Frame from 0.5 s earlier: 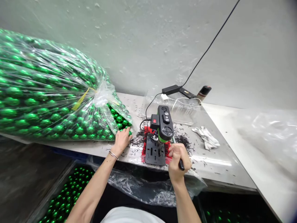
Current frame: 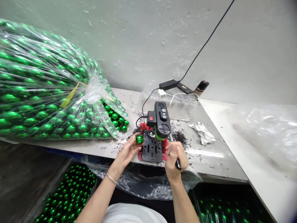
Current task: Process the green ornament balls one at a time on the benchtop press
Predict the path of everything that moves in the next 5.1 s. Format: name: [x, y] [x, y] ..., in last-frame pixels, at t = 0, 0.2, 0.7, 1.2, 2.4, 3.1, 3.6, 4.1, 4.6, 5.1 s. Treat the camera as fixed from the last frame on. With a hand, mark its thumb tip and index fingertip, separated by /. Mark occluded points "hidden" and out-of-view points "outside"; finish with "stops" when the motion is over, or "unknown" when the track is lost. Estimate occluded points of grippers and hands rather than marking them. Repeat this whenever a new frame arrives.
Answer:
black press lever handle: [178, 163] [178, 164] [184, 157] [182, 161] [167, 166] [182, 161] [181, 163] [180, 163] [180, 164] [174, 167]
green ornament ball: [140, 139] [143, 142] [150, 145] [154, 146] [154, 147] [145, 183] hidden hidden hidden hidden
green ornament ball: hidden hidden hidden hidden hidden hidden [128, 128] [145, 142] [153, 145] [154, 146]
left hand: [137, 137]/[140, 134] [140, 138]/[142, 139] [150, 147]/[149, 141] [153, 149]/[154, 142] [155, 149]/[154, 142] [136, 154]/[137, 146] [131, 130]/[130, 125] [144, 141]/[144, 137] [153, 147]/[152, 141] [154, 149]/[153, 143]
right hand: [173, 147]/[167, 157] [173, 147]/[167, 156] [177, 140]/[171, 152] [175, 143]/[170, 154] [166, 156]/[161, 160] [174, 147]/[167, 152] [173, 149]/[167, 153] [173, 149]/[167, 153] [173, 150]/[167, 154] [170, 154]/[165, 161]

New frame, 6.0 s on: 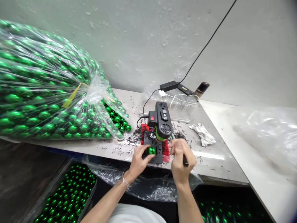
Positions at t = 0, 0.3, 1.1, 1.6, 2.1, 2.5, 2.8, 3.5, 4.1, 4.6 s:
black press lever handle: [185, 160] [181, 164] [179, 165] [180, 164] [179, 165] [170, 168] [167, 167] [181, 164] [180, 166] [178, 165]
green ornament ball: [151, 151] [148, 178] hidden hidden hidden hidden hidden hidden hidden hidden
green ornament ball: hidden hidden [132, 132] [151, 144] [155, 146] [156, 146] [155, 146] [146, 185] hidden hidden
green ornament ball: hidden hidden hidden hidden hidden hidden hidden hidden [127, 124] [149, 144]
left hand: [153, 155]/[151, 148] [150, 183]/[150, 170] [134, 132]/[133, 129] [153, 147]/[150, 141] [156, 150]/[155, 144] [155, 150]/[155, 144] [155, 150]/[155, 143] [140, 154]/[139, 143] [129, 124]/[128, 120] [150, 143]/[149, 139]
right hand: [176, 146]/[172, 156] [175, 147]/[170, 158] [174, 149]/[168, 158] [174, 148]/[169, 158] [174, 150]/[168, 158] [169, 159]/[163, 162] [167, 159]/[162, 162] [174, 148]/[170, 159] stops

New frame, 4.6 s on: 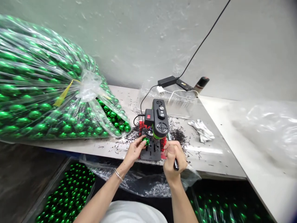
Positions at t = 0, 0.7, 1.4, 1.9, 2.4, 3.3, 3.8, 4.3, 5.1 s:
black press lever handle: [175, 164] [174, 166] [170, 168] [178, 164] [176, 164] [175, 164] [174, 164] [173, 166] [166, 165]
green ornament ball: [146, 141] [152, 145] [152, 145] [147, 175] hidden hidden hidden hidden hidden
green ornament ball: hidden hidden hidden hidden [130, 129] [147, 144] [151, 146] [152, 144] [153, 144]
left hand: [147, 141]/[147, 136] [153, 147]/[152, 141] [154, 147]/[152, 140] [141, 160]/[140, 149] [130, 131]/[132, 126] [150, 146]/[148, 141] [152, 148]/[152, 143] stops
right hand: [171, 147]/[165, 158] [169, 151]/[164, 159] [168, 154]/[163, 160] [171, 146]/[166, 157] [171, 147]/[166, 158] [170, 148]/[164, 158] [170, 149]/[164, 157] [168, 152]/[163, 159] [164, 156]/[160, 161]

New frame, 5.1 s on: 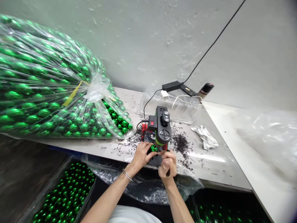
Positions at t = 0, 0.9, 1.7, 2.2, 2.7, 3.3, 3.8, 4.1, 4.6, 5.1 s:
black press lever handle: [168, 172] [180, 171] [178, 171] [177, 172] [169, 174] [186, 166] [180, 169] [180, 171] [179, 171] [173, 174]
green ornament ball: hidden hidden [148, 143] [153, 148] [154, 149] [149, 154] hidden hidden hidden hidden
green ornament ball: hidden hidden hidden hidden hidden hidden [129, 133] [133, 136] [150, 148] [153, 149]
left hand: [155, 152]/[154, 145] [127, 130]/[127, 129] [149, 144]/[148, 139] [154, 151]/[153, 145] [156, 152]/[154, 145] [152, 159]/[150, 150] [130, 134]/[131, 129] [135, 137]/[135, 133] [153, 150]/[151, 144] [154, 151]/[155, 145]
right hand: [166, 162]/[161, 166] [174, 152]/[169, 162] [173, 154]/[166, 163] [172, 155]/[166, 164] [169, 163]/[161, 164] [176, 150]/[171, 160] [174, 152]/[169, 162] [174, 152]/[169, 162] [173, 153]/[168, 163] [170, 159]/[165, 166]

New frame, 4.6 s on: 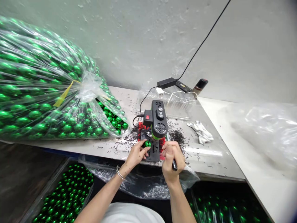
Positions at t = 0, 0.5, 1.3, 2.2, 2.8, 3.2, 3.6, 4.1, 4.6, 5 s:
black press lever handle: [174, 164] [169, 168] [169, 168] [175, 163] [176, 163] [175, 163] [175, 164] [167, 167] [162, 166] [181, 158]
green ornament ball: hidden hidden hidden [126, 124] [144, 142] [148, 143] [151, 145] [151, 146] [151, 146] [148, 155]
left hand: [150, 147]/[148, 140] [152, 148]/[152, 142] [152, 148]/[152, 141] [128, 127]/[128, 124] [145, 142]/[143, 138] [149, 146]/[148, 140] [151, 148]/[150, 141] [152, 149]/[150, 142] [152, 149]/[151, 142] [151, 161]/[148, 151]
right hand: [169, 148]/[163, 157] [166, 154]/[161, 160] [167, 154]/[161, 160] [169, 147]/[164, 157] [170, 146]/[164, 156] [170, 147]/[164, 157] [169, 148]/[164, 157] [164, 156]/[159, 160] [162, 157]/[157, 160] [171, 142]/[167, 153]

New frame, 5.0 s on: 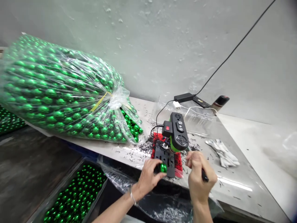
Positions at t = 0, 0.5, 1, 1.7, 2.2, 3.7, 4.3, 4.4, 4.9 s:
black press lever handle: [204, 175] [197, 181] [196, 182] [194, 182] [194, 182] [197, 182] [195, 182] stops
green ornament ball: hidden hidden [140, 136] [160, 153] [166, 157] [155, 184] hidden hidden hidden
green ornament ball: hidden hidden hidden hidden hidden hidden [144, 140] [148, 145] [164, 157]
left hand: [166, 175]/[163, 164] [135, 132]/[138, 130] [143, 140]/[140, 132] [161, 155]/[159, 150] [166, 161]/[166, 154] [152, 165]/[153, 154] [145, 140]/[146, 136] [148, 143]/[148, 140] [165, 160]/[164, 153]
right hand: [193, 157]/[188, 168] [190, 162]/[185, 172] [188, 163]/[183, 172] [188, 164]/[182, 172] [188, 164]/[182, 172] [190, 162]/[184, 172] [189, 163]/[183, 172] stops

